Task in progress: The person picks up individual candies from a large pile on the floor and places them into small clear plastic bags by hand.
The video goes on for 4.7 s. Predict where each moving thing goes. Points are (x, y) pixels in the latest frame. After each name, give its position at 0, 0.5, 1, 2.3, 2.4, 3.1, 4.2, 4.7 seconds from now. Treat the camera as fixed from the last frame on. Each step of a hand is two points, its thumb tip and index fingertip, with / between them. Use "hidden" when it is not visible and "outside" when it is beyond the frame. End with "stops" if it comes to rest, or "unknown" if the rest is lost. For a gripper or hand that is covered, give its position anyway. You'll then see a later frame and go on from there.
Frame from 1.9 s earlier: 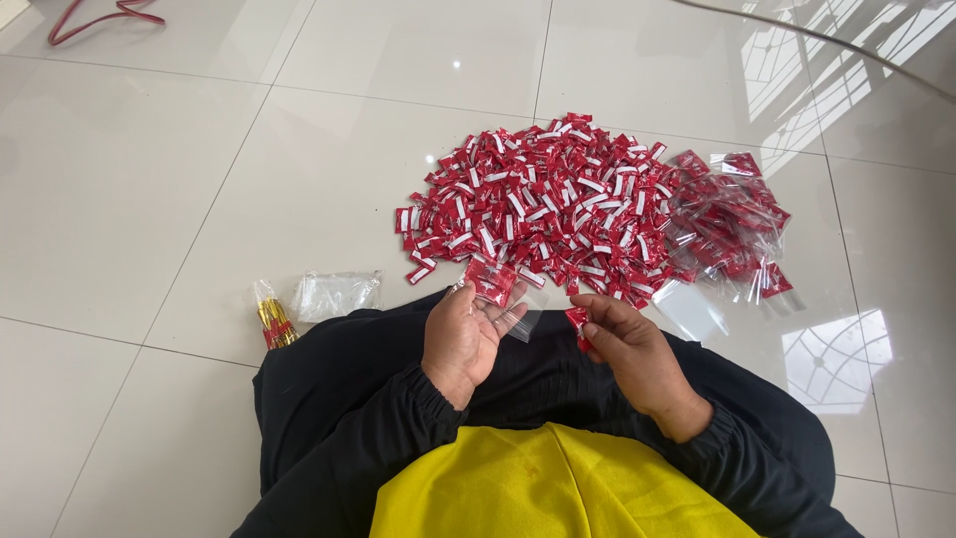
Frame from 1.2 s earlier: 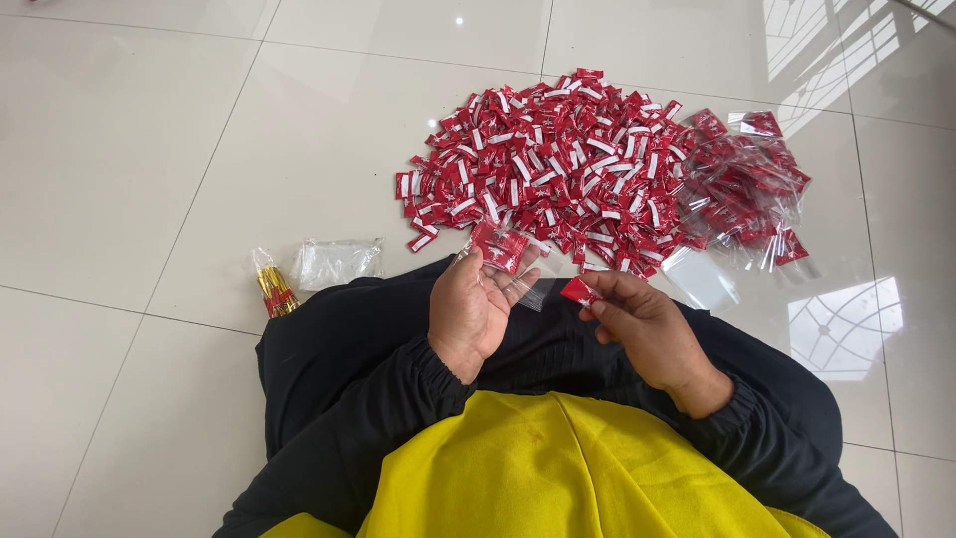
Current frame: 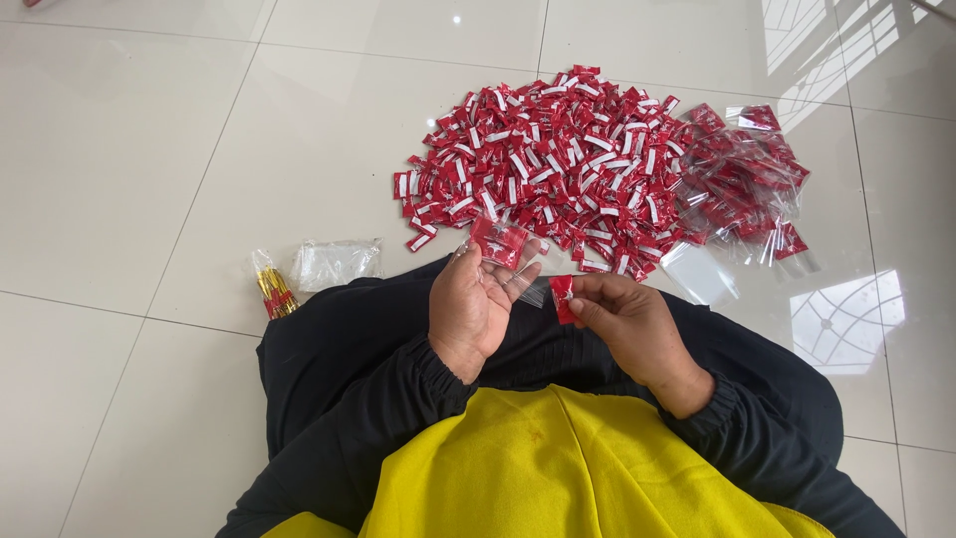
clear plastic bag with red candies: (506, 253) (516, 259) (532, 264) (555, 277) (556, 278) (551, 280) (553, 289) (555, 282)
red wrapped candy: (565, 299) (555, 302) (549, 303) (539, 297) stops
left hand: (474, 242)/(491, 219) (485, 253)/(501, 230) (498, 254)/(518, 234) (516, 261)/(537, 235) (521, 262)/(541, 235) (530, 272)/(541, 239) (534, 278)/(542, 255) (540, 278)/(551, 258)
right hand: (568, 302)/(565, 284) (572, 305)/(567, 295) (575, 304)/(586, 293) (594, 334)/(555, 302) (590, 334)/(553, 300) (590, 335)/(550, 302) (591, 324)/(567, 285) (576, 324)/(570, 283)

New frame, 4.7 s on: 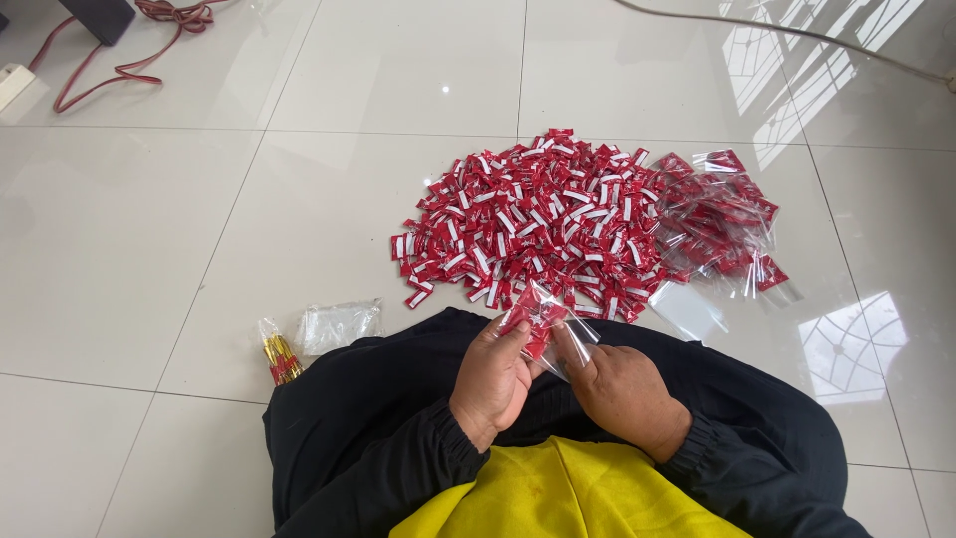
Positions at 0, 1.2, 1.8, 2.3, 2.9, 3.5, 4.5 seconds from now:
clear plastic bag with red candies: (544, 324) (563, 345) (565, 316) (556, 317) (548, 312) (547, 325) (747, 271)
red wrapped candy: (535, 338) (576, 363) (580, 333) (575, 327) (570, 318) (567, 331) hidden
left hand: (528, 321)/(537, 302) (559, 340)/(563, 327) (557, 337)/(558, 321) (556, 336)/(552, 320) (554, 337)/(545, 313) (554, 344)/(547, 321) (456, 324)/(459, 315)
right hand: (569, 364)/(558, 324) (599, 333)/(590, 297) (571, 351)/(576, 299) (568, 350)/(569, 305) (560, 344)/(565, 308) (561, 346)/(559, 328) (721, 296)/(722, 283)

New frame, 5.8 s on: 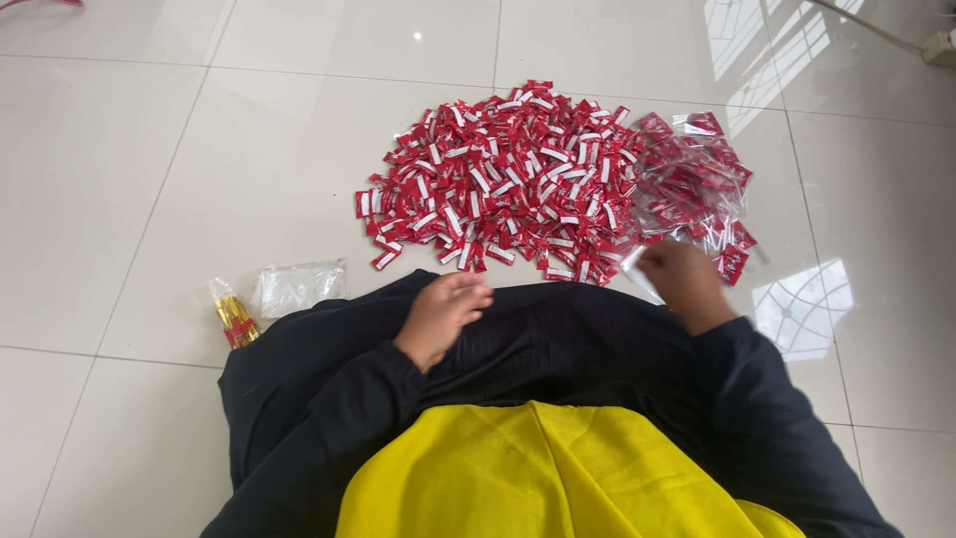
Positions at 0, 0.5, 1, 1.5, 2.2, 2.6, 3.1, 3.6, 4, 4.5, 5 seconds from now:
small clear plastic bag: (633, 265) (498, 302) (476, 303) (469, 306) (466, 306) (458, 301) (450, 269) (473, 281) (467, 277) (480, 284) (486, 267)
red wrapped candy: hidden hidden hidden hidden hidden (590, 254) (546, 279) (529, 300) (533, 297) (514, 293) (512, 282)
left hand: (479, 286)/(479, 276) (487, 302)/(493, 288) (470, 301)/(471, 293) (463, 302)/(463, 295) (460, 303)/(459, 294) (451, 293)/(450, 287) (451, 254)/(449, 256) (468, 262)/(468, 272) (467, 259)/(467, 268) (483, 269)/(484, 269) (483, 254)/(484, 247)
right hand: (637, 267)/(637, 262) (511, 319)/(524, 287) (566, 267)/(569, 260) (575, 261)/(575, 238) (597, 264)/(590, 261) (591, 262)/(586, 250) (559, 290)/(558, 284) (551, 307)/(536, 307) (551, 307)/(542, 317) (532, 316)/(526, 318) (559, 305)/(535, 296)

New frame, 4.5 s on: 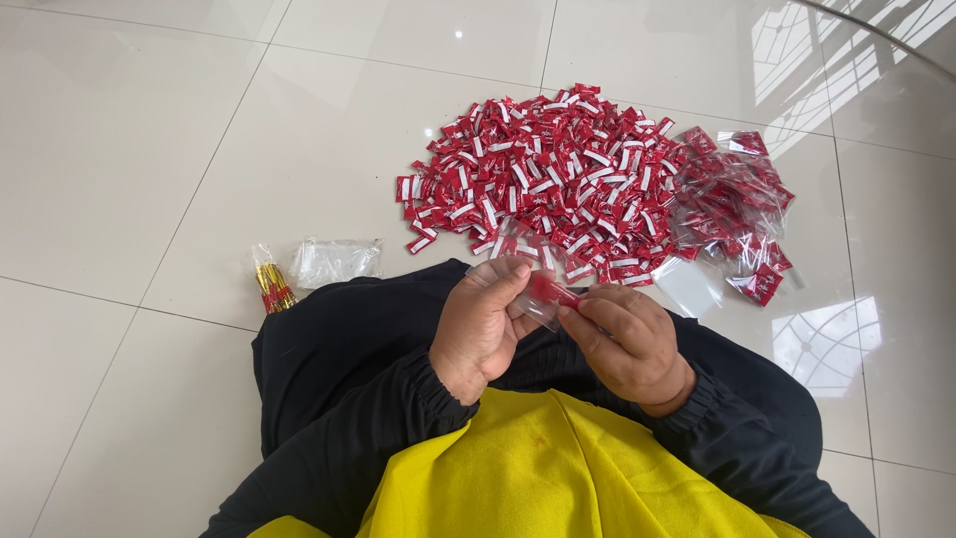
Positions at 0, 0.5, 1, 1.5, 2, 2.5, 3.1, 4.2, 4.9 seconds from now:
small clear plastic bag: (518, 279) (527, 263) (524, 261) (524, 294) (533, 308) (508, 279) (520, 273) (536, 288) (552, 292)
red wrapped candy: (553, 291) (553, 280) (543, 282) (530, 306) (535, 318) (520, 286) (532, 282) (541, 302) (549, 306)
red wrapped candy: hidden hidden hidden hidden hidden (635, 253) (596, 291) (569, 293) (559, 285)
left hand: (523, 265)/(523, 265) (526, 249)/(527, 244) (524, 249)/(526, 239) (520, 272)/(522, 268) (526, 292)/(526, 285) (513, 271)/(509, 253) (522, 267)/(517, 247) (534, 284)/(533, 262) (546, 292)/(544, 269)
right hand: (568, 316)/(563, 317) (598, 308)/(575, 295) (605, 309)/(570, 298) (636, 264)/(619, 255) (595, 286)/(581, 290) (631, 252)/(637, 239) (608, 309)/(610, 287) (609, 321)/(586, 300) (601, 327)/(571, 298)

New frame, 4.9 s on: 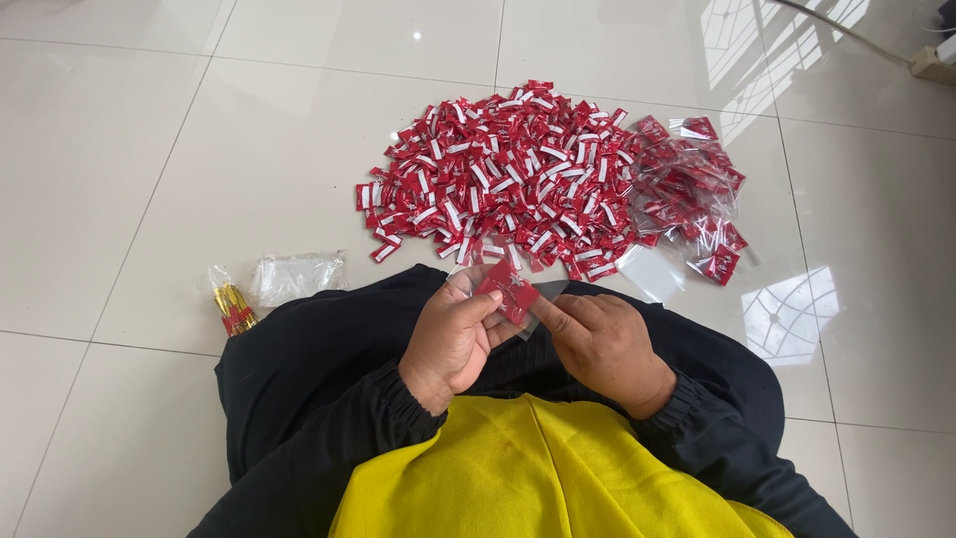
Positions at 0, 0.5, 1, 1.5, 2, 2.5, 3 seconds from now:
small clear plastic bag: (506, 291) (510, 296) (509, 284) (505, 287) (503, 291) (509, 292) (479, 290)
red wrapped candy: (505, 305) (502, 301) (494, 284) (490, 287) (477, 285) (483, 283) (448, 274)
red wrapped candy: (512, 284) (506, 283) (513, 282) (510, 282) (504, 281) (508, 282) (471, 298)
left hand: (501, 292)/(498, 269) (509, 300)/(505, 273) (506, 289)/(500, 259) (499, 291)/(496, 262) (501, 296)/(493, 268) (503, 293)/(503, 274) (462, 276)/(466, 269)
right hand: (556, 321)/(524, 296) (561, 321)/(524, 299) (555, 330)/(513, 307) (557, 328)/(520, 301) (555, 333)/(516, 306) (562, 325)/(531, 291) (599, 280)/(589, 266)

